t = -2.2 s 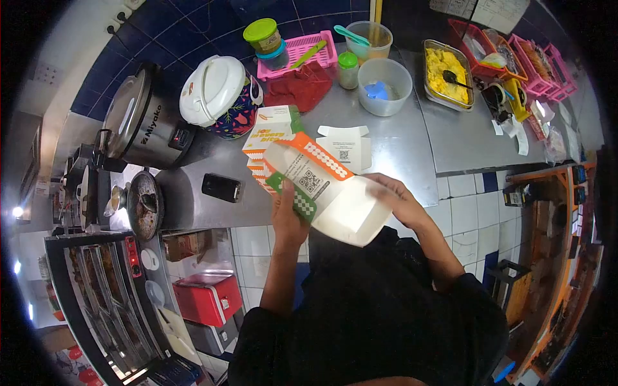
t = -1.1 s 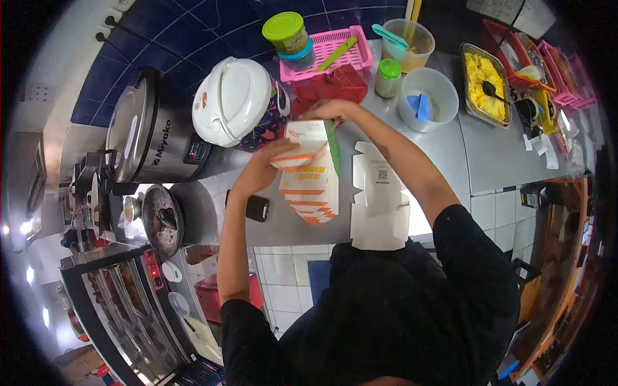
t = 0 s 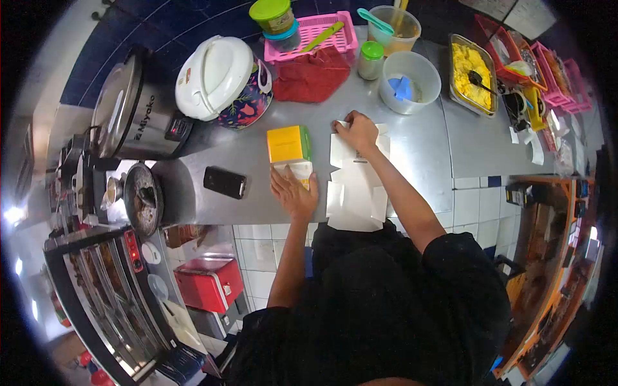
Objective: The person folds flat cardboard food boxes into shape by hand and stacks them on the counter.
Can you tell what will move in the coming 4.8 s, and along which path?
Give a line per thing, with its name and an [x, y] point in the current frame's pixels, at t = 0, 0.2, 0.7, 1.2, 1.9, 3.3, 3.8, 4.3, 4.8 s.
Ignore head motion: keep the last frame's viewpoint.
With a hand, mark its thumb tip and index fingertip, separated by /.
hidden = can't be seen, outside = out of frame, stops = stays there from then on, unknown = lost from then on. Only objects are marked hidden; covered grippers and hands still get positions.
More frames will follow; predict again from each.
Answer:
white, orange and green cardboard food box: [357, 178] [357, 183] [367, 192] [370, 194] [367, 195] [400, 200] [405, 205] [405, 200] [399, 180]
left hand: [314, 175]/[286, 164] [312, 177]/[283, 167] [342, 166]/[332, 153] [342, 152]/[346, 150] [357, 156]/[356, 149] [354, 193]/[357, 190] [366, 194]/[365, 194] [369, 190]/[368, 185] [371, 185]/[367, 184]
right hand: [337, 125]/[351, 121] [330, 125]/[343, 123] [351, 126]/[349, 125] [365, 145]/[362, 142] [361, 154]/[358, 147] [383, 191]/[383, 181] [382, 195]/[382, 181] [382, 189]/[382, 180] [381, 188]/[379, 179]

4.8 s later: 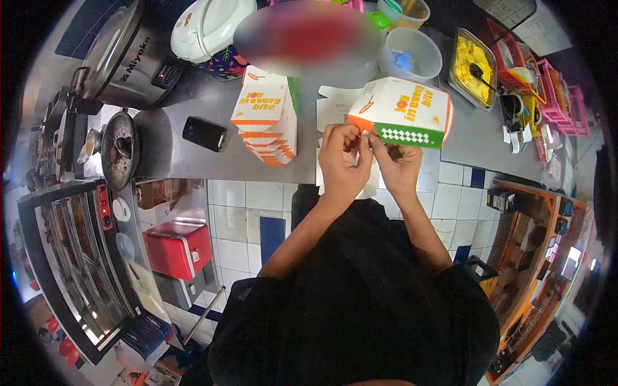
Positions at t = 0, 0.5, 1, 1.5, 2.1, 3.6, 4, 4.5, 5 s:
white, orange and green cardboard food box: [398, 118] [406, 118] [413, 138] [411, 130] [381, 140] [398, 135] [368, 122] [360, 131] [356, 125]
left hand: [362, 136]/[358, 132] [356, 131]/[349, 129] [354, 134]/[351, 130] [356, 147]/[357, 143] [348, 146]/[330, 136] [353, 146]/[354, 144] [343, 145]/[340, 140] [333, 146]/[332, 132] [350, 150]/[349, 151]
right hand: [372, 140]/[372, 131] [365, 142]/[368, 127] [364, 146]/[368, 127] [368, 155]/[365, 143] [367, 158]/[374, 142] [363, 146]/[361, 140] [361, 149]/[356, 147] [377, 146]/[381, 149] [367, 152]/[372, 160]

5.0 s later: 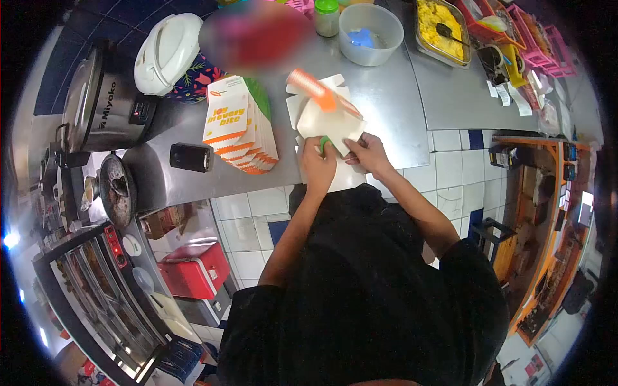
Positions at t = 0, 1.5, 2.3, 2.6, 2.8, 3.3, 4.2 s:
white, orange and green cardboard food box: [328, 116] [312, 118] [306, 120] [307, 115] [308, 115] [305, 115] [320, 137]
left hand: [327, 142]/[327, 143] [348, 138]/[351, 133] [328, 114]/[332, 113] [339, 119]/[339, 117] [339, 120]/[339, 119] [341, 124]/[341, 122] [292, 115]/[300, 113]
right hand: [346, 140]/[353, 147] [350, 138]/[352, 138] [349, 118]/[348, 116] [349, 115]/[348, 115] [349, 117]/[347, 118] [346, 117]/[347, 120] [341, 125]/[337, 117]

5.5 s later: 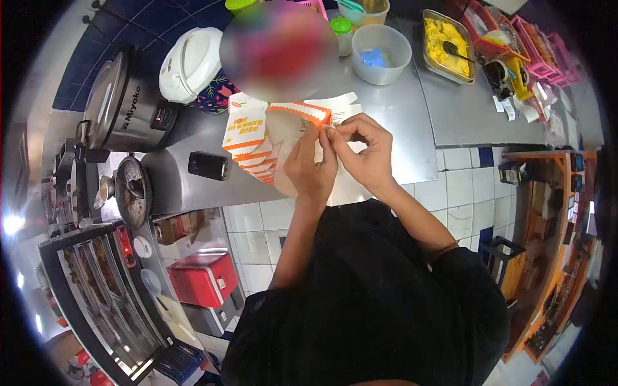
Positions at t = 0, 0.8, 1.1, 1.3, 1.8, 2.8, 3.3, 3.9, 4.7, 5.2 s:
white, orange and green cardboard food box: [295, 140] [337, 150] [342, 167] [342, 172] [281, 135] [263, 142] [262, 144] [260, 139] [248, 125] [248, 125]
white, orange and green cardboard food box: [342, 159] [342, 159] [342, 159] [342, 159] [342, 159] [342, 159] [342, 159] [326, 149] [332, 160] [329, 166]
left hand: [325, 131]/[317, 123] [307, 142]/[317, 136] [324, 152]/[321, 152] [331, 166]/[330, 162] [264, 149]/[218, 139] [254, 128]/[263, 96] [275, 157]/[269, 129] [286, 169]/[279, 152] [316, 124]/[318, 123] [320, 128]/[321, 126]
right hand: [334, 133]/[335, 133] [351, 120]/[344, 105] [350, 139]/[340, 138] [338, 151]/[322, 147] [321, 108]/[314, 91] [260, 157]/[263, 169] [306, 142]/[313, 142] [316, 99]/[322, 103] [333, 121]/[332, 117] [330, 127]/[329, 121]

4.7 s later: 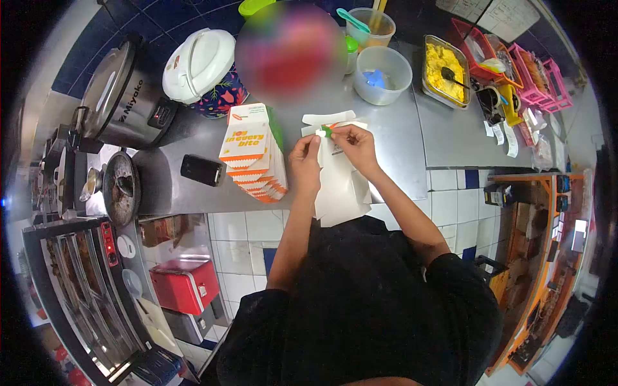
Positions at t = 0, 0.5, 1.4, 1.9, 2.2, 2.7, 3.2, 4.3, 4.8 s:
white, orange and green cardboard food box: [341, 174] [338, 180] [381, 145] [413, 157] [425, 157] [426, 163] [518, 205] [541, 206] [527, 195]
left hand: [317, 138]/[318, 138] [320, 143]/[321, 141] [338, 176]/[338, 169] [336, 162]/[335, 158] [345, 161]/[345, 159] [355, 166]/[355, 155] [337, 170]/[334, 156] [358, 165]/[359, 160] [352, 164]/[352, 161]
right hand: [334, 137]/[332, 133] [330, 142]/[329, 137] [347, 151]/[354, 143] [363, 157]/[358, 150] [362, 162]/[364, 154] [365, 179]/[366, 161] [355, 188]/[357, 167] [377, 190]/[371, 179] [365, 176]/[358, 167]

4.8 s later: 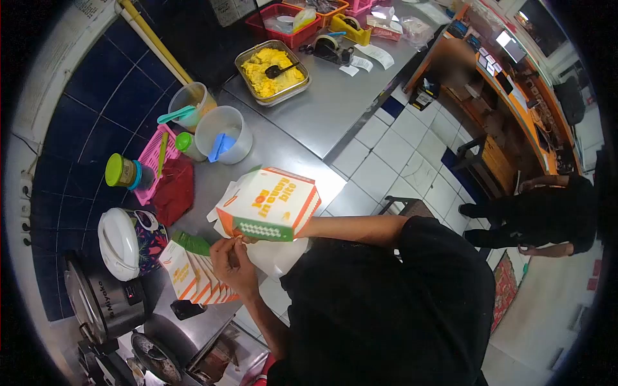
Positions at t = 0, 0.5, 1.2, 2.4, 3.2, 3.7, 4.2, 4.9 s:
white, orange and green cardboard food box: [267, 209] [264, 213] [271, 213] [241, 229] [232, 233] [230, 233] [232, 230] [236, 218]
left hand: [238, 242]/[236, 241] [242, 244]/[237, 246] [245, 247]/[240, 244] [265, 246]/[260, 246] [249, 241]/[252, 239] [255, 237]/[256, 229] [258, 233]/[257, 225] [264, 231]/[259, 225]
right hand: [253, 241]/[246, 238] [246, 240]/[240, 238] [250, 242]/[243, 239] [266, 229]/[266, 235] [263, 228]/[265, 228] [261, 229]/[264, 230] [262, 229]/[264, 230] [256, 209]/[261, 202]

